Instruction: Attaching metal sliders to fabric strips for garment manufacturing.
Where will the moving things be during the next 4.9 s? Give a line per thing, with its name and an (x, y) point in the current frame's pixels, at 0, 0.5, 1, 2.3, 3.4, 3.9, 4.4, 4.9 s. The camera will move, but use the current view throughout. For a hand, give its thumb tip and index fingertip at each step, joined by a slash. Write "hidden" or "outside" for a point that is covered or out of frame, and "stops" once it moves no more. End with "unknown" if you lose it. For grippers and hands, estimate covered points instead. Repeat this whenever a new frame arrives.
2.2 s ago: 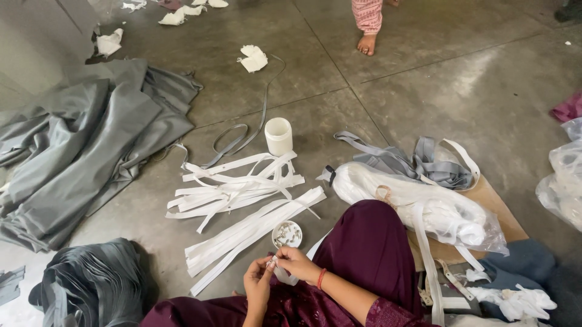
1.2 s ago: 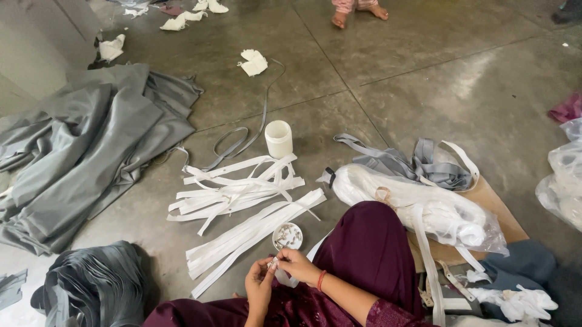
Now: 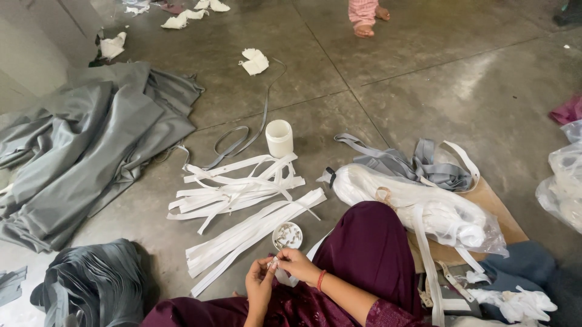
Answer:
white zipper strip: (286, 279) (287, 278) (288, 276) (290, 267) (286, 274) (289, 272) (289, 275) (272, 266)
small metal zipper slider: (274, 262) (275, 261) (277, 259) (276, 255) (276, 261) (273, 260) (271, 261) (236, 262)
left hand: (274, 265)/(273, 260) (275, 264)/(273, 260) (278, 262)/(276, 258) (278, 259)/(273, 254) (276, 263)/(274, 261) (271, 263)/(273, 253) (270, 260)/(271, 261) (236, 259)/(237, 265)

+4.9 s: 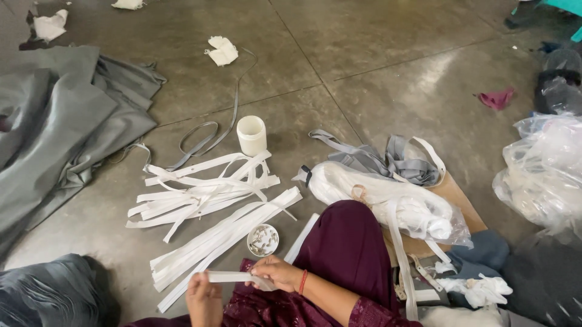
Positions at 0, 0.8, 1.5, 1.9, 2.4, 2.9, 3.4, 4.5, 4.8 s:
white zipper strip: (244, 277) (208, 216) (217, 196) stops
white zipper strip: hidden hidden (235, 225) (241, 277) (259, 261) (285, 236) (287, 233) (248, 289) (270, 284)
left hand: (204, 273)/(205, 280) (109, 260)/(110, 256) (221, 274)/(222, 264) (207, 276)/(210, 267) (211, 276)/(216, 269) (261, 276)/(257, 281) (248, 274)/(251, 271) (208, 276)/(208, 272) (234, 275)/(236, 272)
right hand: (254, 271)/(251, 277) (261, 198)/(258, 188) (238, 228)/(234, 228) (270, 274)/(266, 275) (298, 261)/(301, 247) (259, 263)/(258, 263) (254, 269)/(253, 266) (262, 295)/(269, 304) (265, 258)/(263, 252)

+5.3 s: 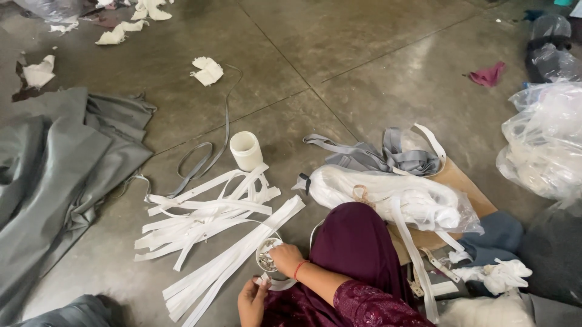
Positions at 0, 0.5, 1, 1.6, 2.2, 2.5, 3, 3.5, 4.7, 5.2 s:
white zipper strip: (283, 284) (283, 287) (279, 285) (287, 289) (290, 297) (285, 295) (284, 293) (280, 291) (280, 282) (286, 287)
left hand: (264, 281)/(266, 280) (259, 282)/(261, 279) (253, 287)/(254, 285) (275, 281)/(275, 273) (281, 289)/(283, 286) (274, 288)/(278, 284) (267, 285)/(269, 282) (263, 284)/(264, 280) (265, 278)/(263, 275) (272, 283)/(268, 278)
right hand: (275, 258)/(274, 256) (278, 255)/(278, 256) (281, 254)/(281, 254) (284, 275)/(279, 272) (274, 279)/(278, 277) (275, 277)/(275, 275) (278, 279)/(278, 276) (277, 281)/(276, 278) (271, 274)/(271, 271) (273, 270)/(273, 269)

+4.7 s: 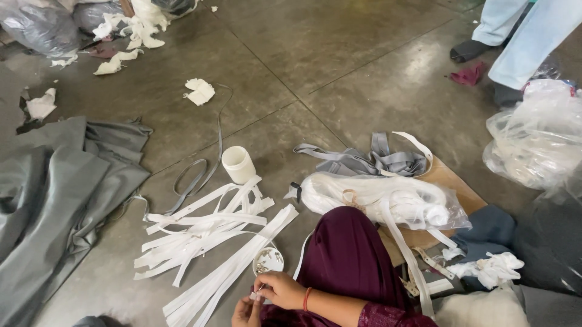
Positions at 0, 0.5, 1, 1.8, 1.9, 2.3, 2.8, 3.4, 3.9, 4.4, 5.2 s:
white zipper strip: (271, 299) (278, 304) (270, 309) (278, 316) (277, 316) (275, 316) (275, 317) (276, 317) (276, 311) (272, 298) (269, 298)
left hand: (258, 296)/(255, 293) (264, 300)/(260, 296) (256, 304)/(256, 299) (264, 306)/(266, 304) (264, 306)/(266, 304) (261, 304)/(263, 302) (261, 305)/(263, 304) (261, 305)/(259, 302) (263, 302)/(264, 298) (256, 294)/(254, 287) (257, 293)/(256, 286)
right hand: (259, 291)/(259, 289) (263, 288)/(262, 286) (259, 295)/(256, 294) (262, 299)/(257, 296) (261, 298)/(257, 297) (261, 297)/(258, 296) (261, 301)/(257, 301) (261, 301)/(259, 297) (261, 298)/(252, 288) (261, 290)/(260, 290) (261, 289)/(261, 290)

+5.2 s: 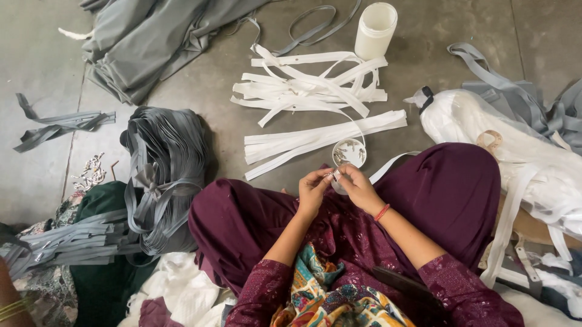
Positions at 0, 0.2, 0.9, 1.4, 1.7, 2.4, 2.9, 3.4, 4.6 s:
small metal zipper slider: (335, 174) (334, 175) (336, 174) (334, 174) (335, 173) (335, 177) (330, 178) (328, 177) (301, 173)
left hand: (330, 177)/(331, 170) (330, 177)/(332, 171) (333, 177)/(331, 172) (334, 177)/(331, 172) (334, 179)/(333, 173) (332, 178)/(332, 177) (329, 179)/(329, 179) (329, 177)/(327, 179) (300, 170)/(300, 173)
right hand: (337, 176)/(336, 177) (337, 177)/(337, 178) (339, 175)/(338, 174) (338, 175)/(337, 176) (339, 174)/(339, 174) (335, 181)/(338, 185) (330, 179)/(330, 186) (335, 176)/(329, 183) (342, 180)/(340, 188)

